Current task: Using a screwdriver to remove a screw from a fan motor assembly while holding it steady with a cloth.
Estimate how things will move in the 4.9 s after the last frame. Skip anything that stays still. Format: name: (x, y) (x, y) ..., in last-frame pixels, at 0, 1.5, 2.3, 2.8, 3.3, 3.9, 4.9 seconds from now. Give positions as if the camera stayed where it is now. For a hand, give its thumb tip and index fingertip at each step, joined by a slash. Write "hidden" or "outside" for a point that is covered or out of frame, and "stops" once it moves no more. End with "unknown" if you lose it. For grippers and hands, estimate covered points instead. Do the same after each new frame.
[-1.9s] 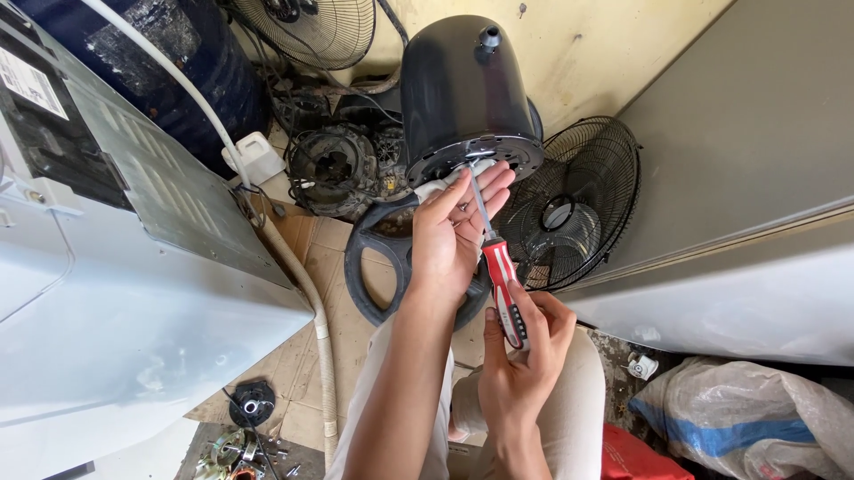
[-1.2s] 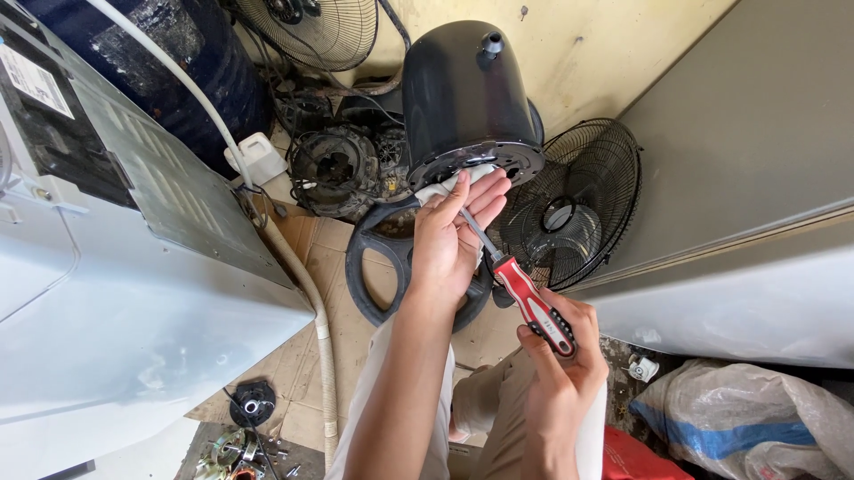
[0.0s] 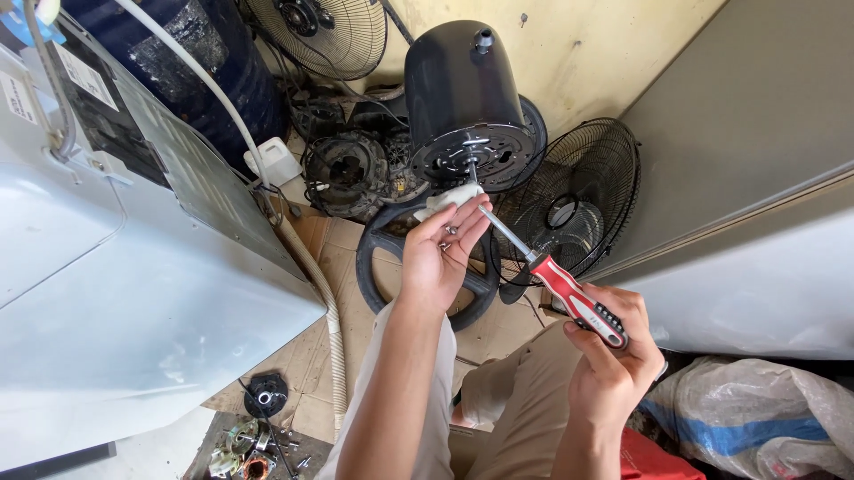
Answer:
red and white screwdriver: (551, 273) (549, 260) (504, 248) (518, 259) (506, 255) (494, 245) (495, 242)
white cloth: (451, 199) (479, 215) (475, 191) (478, 182) stops
bunch of small screws: (448, 236) (462, 249) (468, 221) (469, 216) (472, 221) (469, 215) (469, 213)
left hand: (449, 210)/(460, 204) (452, 225)/(476, 217) (459, 192)/(479, 189) (457, 190)/(492, 183) (461, 196)/(492, 190) (459, 191)/(490, 187) (459, 188)/(490, 186)
right hand: (569, 336)/(587, 292) (580, 300)/(581, 265) (521, 287)/(521, 267) (531, 293)/(528, 267) (520, 291)/(516, 264) (501, 275)/(498, 257) (507, 275)/(502, 256)

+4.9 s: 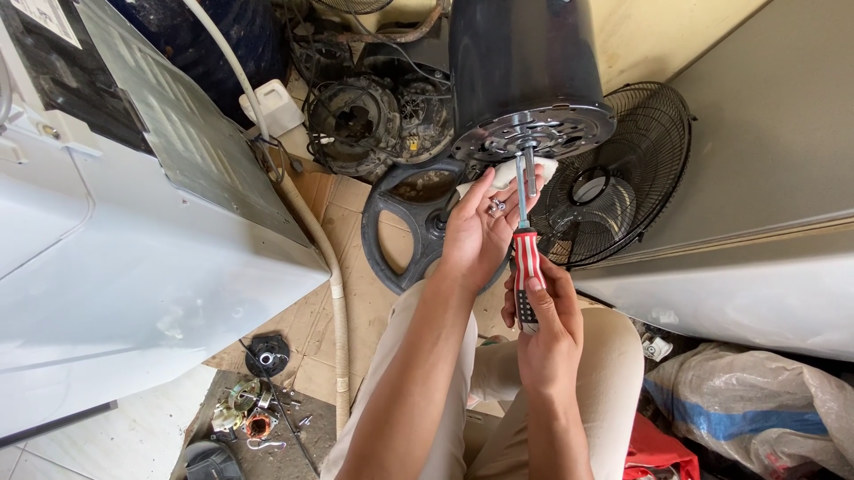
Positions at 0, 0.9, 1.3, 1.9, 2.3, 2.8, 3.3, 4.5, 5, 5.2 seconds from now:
bunch of small screws: (496, 207) hidden hidden hidden hidden hidden hidden (490, 197) stops
left hand: (488, 176)/(523, 175) (516, 182)/(521, 168) (511, 182)/(526, 187) (512, 187)/(525, 181) (514, 181)/(522, 173) (523, 181)/(528, 171) (513, 183)/(527, 181) (512, 188)/(519, 180) (510, 181)/(518, 173) (512, 179)/(516, 168)
right hand: (537, 285)/(531, 260) (556, 279)/(517, 262) (543, 278)/(516, 275) (533, 277)/(507, 266) (543, 256)/(504, 264) (508, 271)/(519, 261) (516, 289)/(544, 255) (528, 291)/(508, 269) (509, 280)/(532, 270) (501, 280)/(538, 269)

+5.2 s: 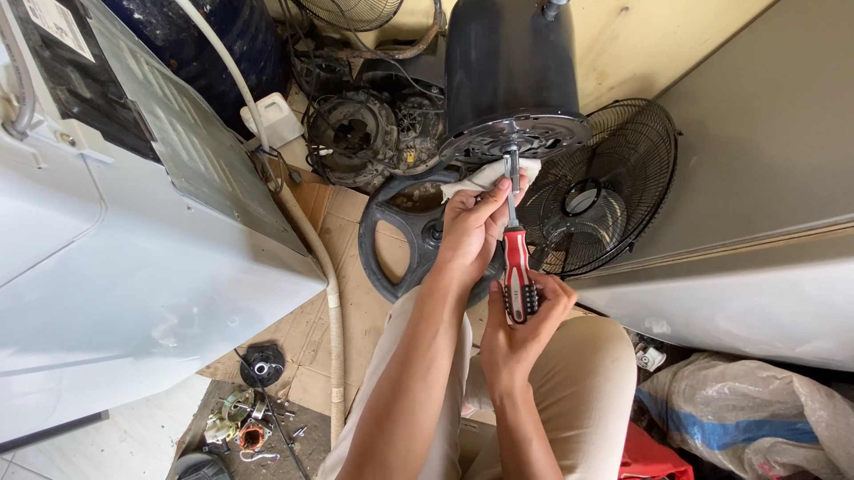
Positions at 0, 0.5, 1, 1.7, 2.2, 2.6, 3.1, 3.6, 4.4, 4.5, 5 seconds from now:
left hand: (504, 183)/(509, 173) (503, 186)/(516, 182) (508, 183)/(511, 170) (504, 185)/(507, 173) (504, 180)/(507, 168) (496, 178)/(502, 170) (486, 164)/(503, 177) stops
right hand: (493, 280)/(529, 269) (509, 291)/(508, 264) (478, 292)/(535, 259) (494, 286)/(547, 263) (505, 285)/(545, 259) (510, 289)/(506, 266) (516, 290)/(509, 262) (489, 276)/(522, 250) (517, 293)/(522, 258) (512, 296)/(513, 261) (515, 293)/(511, 260)

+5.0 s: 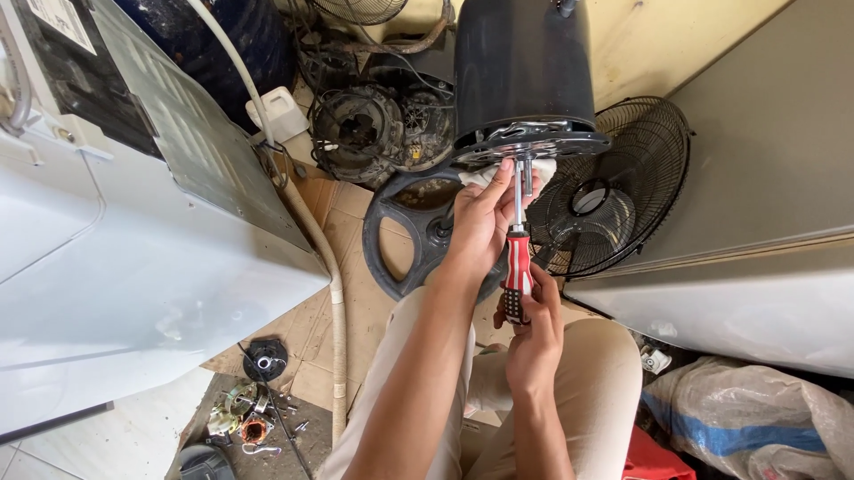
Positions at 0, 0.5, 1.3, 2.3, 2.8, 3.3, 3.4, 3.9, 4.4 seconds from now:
red and white screwdriver: (518, 247) (525, 248) (522, 247) (522, 243) (513, 246) (523, 249) (524, 249) (532, 251) (538, 254)
right hand: (527, 298)/(523, 265) (513, 295)/(521, 273) (509, 294)/(521, 266) (494, 281)/(529, 256) (514, 294)/(519, 262) (518, 293)/(533, 266) (519, 294)/(534, 267) (532, 295)/(544, 267) (541, 301)/(556, 276)

